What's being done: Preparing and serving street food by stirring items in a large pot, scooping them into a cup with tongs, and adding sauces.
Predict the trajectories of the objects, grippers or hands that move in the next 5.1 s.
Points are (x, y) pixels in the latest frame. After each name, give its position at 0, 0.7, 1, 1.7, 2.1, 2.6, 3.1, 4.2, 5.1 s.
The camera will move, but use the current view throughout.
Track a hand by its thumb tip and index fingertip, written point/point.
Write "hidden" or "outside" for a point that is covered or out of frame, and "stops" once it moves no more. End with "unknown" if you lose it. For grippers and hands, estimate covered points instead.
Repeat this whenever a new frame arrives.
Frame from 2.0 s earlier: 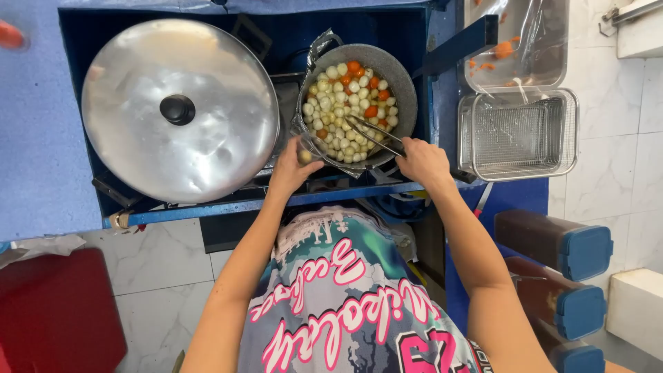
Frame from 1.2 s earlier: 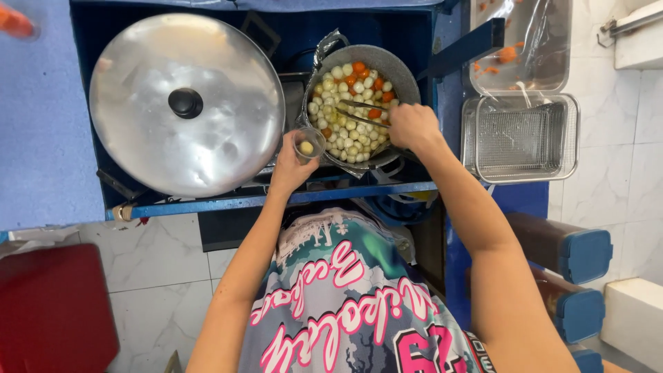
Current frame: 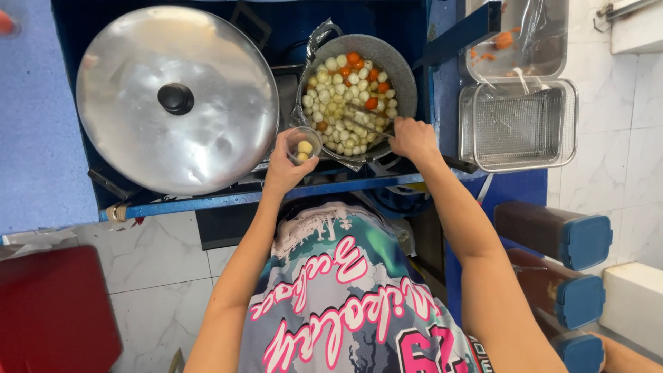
metal tongs: (371, 121) (369, 117) (376, 133) (389, 125) (389, 133) (368, 142) (372, 138) (368, 140) (528, 173)
clear plastic cup: (302, 146) (303, 145) (307, 141) (306, 133) (311, 137) (312, 139) (307, 138) (304, 133) (320, 132)
left hand: (320, 159)/(298, 131) (320, 157)/(298, 129) (326, 153)/(304, 126) (320, 145)/(297, 116) (326, 148)/(303, 119) (328, 150)/(308, 122) (324, 148)/(302, 121) (322, 146)/(297, 119) (330, 149)/(312, 110)
right hand: (397, 139)/(400, 130) (395, 139)/(400, 131) (398, 154)/(403, 145) (412, 130)/(415, 131) (414, 149)/(416, 141) (403, 166)/(410, 144) (378, 137)/(389, 127) (387, 162)/(394, 150) (522, 208)/(534, 206)

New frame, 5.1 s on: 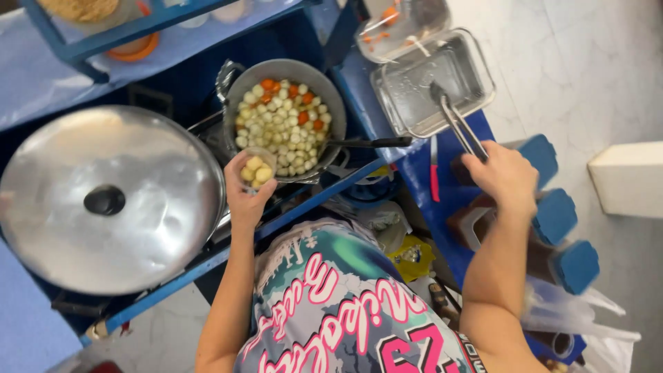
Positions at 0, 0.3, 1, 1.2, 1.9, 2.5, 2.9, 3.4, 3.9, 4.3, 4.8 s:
metal tongs: (458, 124) (413, 107) (429, 109) stops
clear plastic cup: (256, 169) (259, 175) (264, 192) (265, 200) (290, 218) (387, 226) (472, 233) (502, 235) (525, 229) (547, 226) (542, 218)
small black ladle: hidden hidden hidden hidden (482, 221) (528, 259) (617, 242) (600, 232) (610, 237) (634, 243) (609, 229)
blue flip lid of onion vinegar container: (555, 216) (555, 216) (555, 216) (550, 208) (594, 190) stops
left hand: (272, 180)/(239, 152) (273, 187)/(239, 156) (282, 206)/(258, 173) (280, 215)/(259, 180) (297, 237)/(284, 195) (391, 253)/(386, 202) (473, 256)/(472, 217) (502, 255)/(504, 215) (527, 250)/(528, 211) (548, 250)/(550, 208) (545, 241)/(545, 197)
right hand: (465, 158)/(477, 150) (428, 142)/(440, 128) (632, 210)/(647, 189) (532, 231)/(560, 210) (475, 220)/(486, 224) (545, 285)/(543, 279) (657, 250)/(639, 258) (627, 226)/(616, 239) (645, 244)/(633, 255) (652, 269)/(642, 276) (606, 264)/(603, 267)

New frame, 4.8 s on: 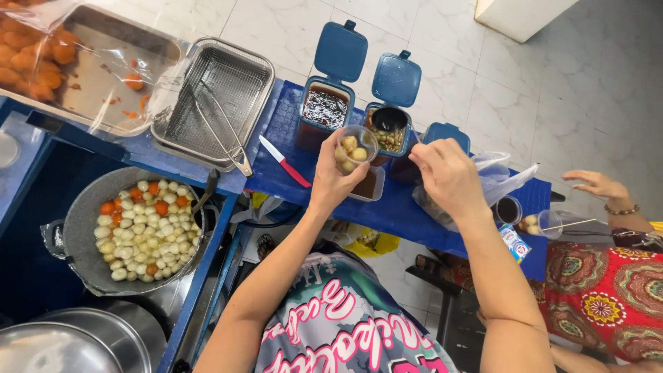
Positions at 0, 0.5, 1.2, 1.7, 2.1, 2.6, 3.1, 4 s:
clear plastic cup: (355, 148) (308, 153) (306, 131) (302, 131) (301, 138) (308, 133) (307, 132) (258, 131)
small black ladle: (393, 121) (328, 105) (319, 96) (326, 94) (327, 109) (319, 107) (329, 101) (327, 112)
left hand: (372, 164)/(343, 129) (325, 168)/(293, 139) (328, 142)/(293, 115) (325, 141)/(288, 116) (319, 147)/(284, 120) (330, 140)/(292, 112) (328, 144)/(290, 117) (281, 144)/(228, 118)
right hand: (415, 151)/(416, 155) (345, 117)/(346, 117) (358, 122)/(358, 122) (362, 124)/(357, 127) (360, 97)/(360, 103) (353, 132)/(350, 135) (351, 127)/(349, 127) (371, 142)/(354, 140)

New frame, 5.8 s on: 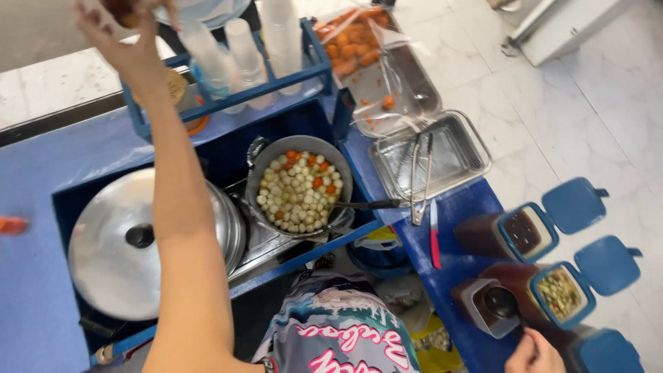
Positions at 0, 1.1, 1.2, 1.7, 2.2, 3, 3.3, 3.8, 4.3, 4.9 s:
metal tongs: (421, 176) (421, 176) (421, 176) (421, 176) (435, 172) (349, 185) (323, 174) (306, 181) (324, 192) (309, 173)
small black ladle: (501, 304) (500, 334) stops
blue flip lid of onion vinegar container: (607, 264) (623, 271) (568, 292) stops
left hand: (146, 15)/(94, 8) (357, 268)/(372, 276) (357, 278)/(371, 280) (337, 302)/(343, 300) (180, 309)/(185, 298) (206, 285)/(203, 276) (249, 263)/(243, 261) (259, 259)/(249, 259) stops
right hand: (526, 337)/(524, 329) outside outside (523, 180)/(523, 166) (432, 184)/(443, 172) (351, 227)/(353, 213) (332, 192)/(351, 188) (320, 193)/(334, 190) (333, 194)/(346, 185) (325, 177)/(337, 174)

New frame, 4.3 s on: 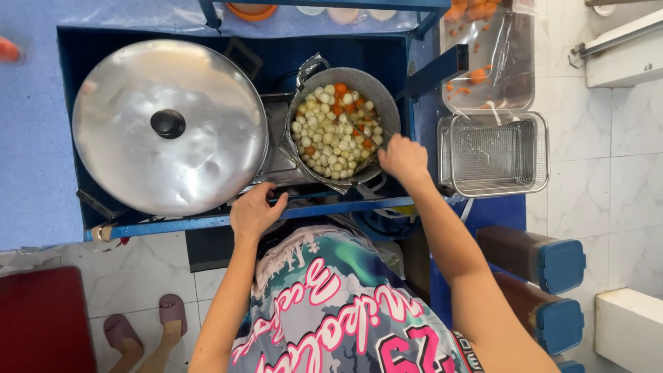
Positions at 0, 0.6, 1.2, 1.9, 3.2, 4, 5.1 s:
metal tongs: (369, 148) (361, 121) (383, 135) (382, 126) (383, 150) (361, 169) (379, 156)
left hand: (287, 197)/(274, 191) (286, 196)/(274, 191) (284, 193)/(272, 188) (283, 194)/(272, 189) (285, 195)/(272, 189) (334, 38)/(330, 12) outside
right hand: (379, 155)/(394, 150) (379, 134)/(390, 135) (398, 151)/(410, 145) (401, 142)/(409, 139) (383, 168)/(396, 157) (371, 198)/(382, 189) (384, 196)/(388, 189)

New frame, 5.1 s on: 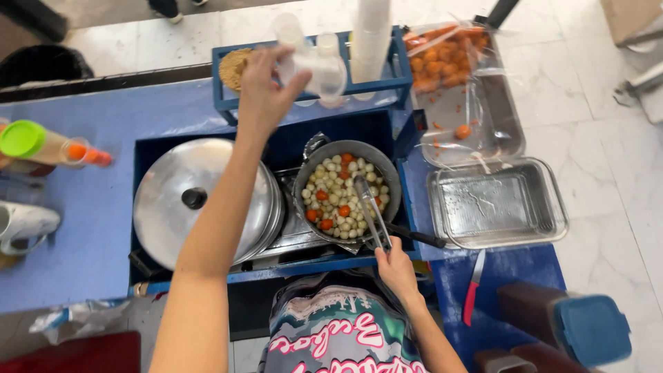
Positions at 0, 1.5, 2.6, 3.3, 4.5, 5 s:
metal tongs: (371, 212) (320, 229) (335, 203) (331, 220) (328, 215) (332, 225)
clear plastic cup: (314, 75) (322, 261) (324, 256) (287, 236) (291, 234) (293, 232)
orange battered egg: (313, 214) (313, 214) (313, 214) (313, 214) (313, 214) (297, 207)
left hand: (307, 74)/(294, 56) (341, 276)/(319, 242) (337, 271)/(324, 247) (299, 243)/(279, 225) (302, 241)/(284, 225) (304, 237)/(285, 227)
right hand: (378, 250)/(384, 244) (333, 262)/(334, 267) (339, 253)/(340, 249) (359, 234)/(364, 223) (346, 229)/(357, 222) (354, 246)/(363, 231)

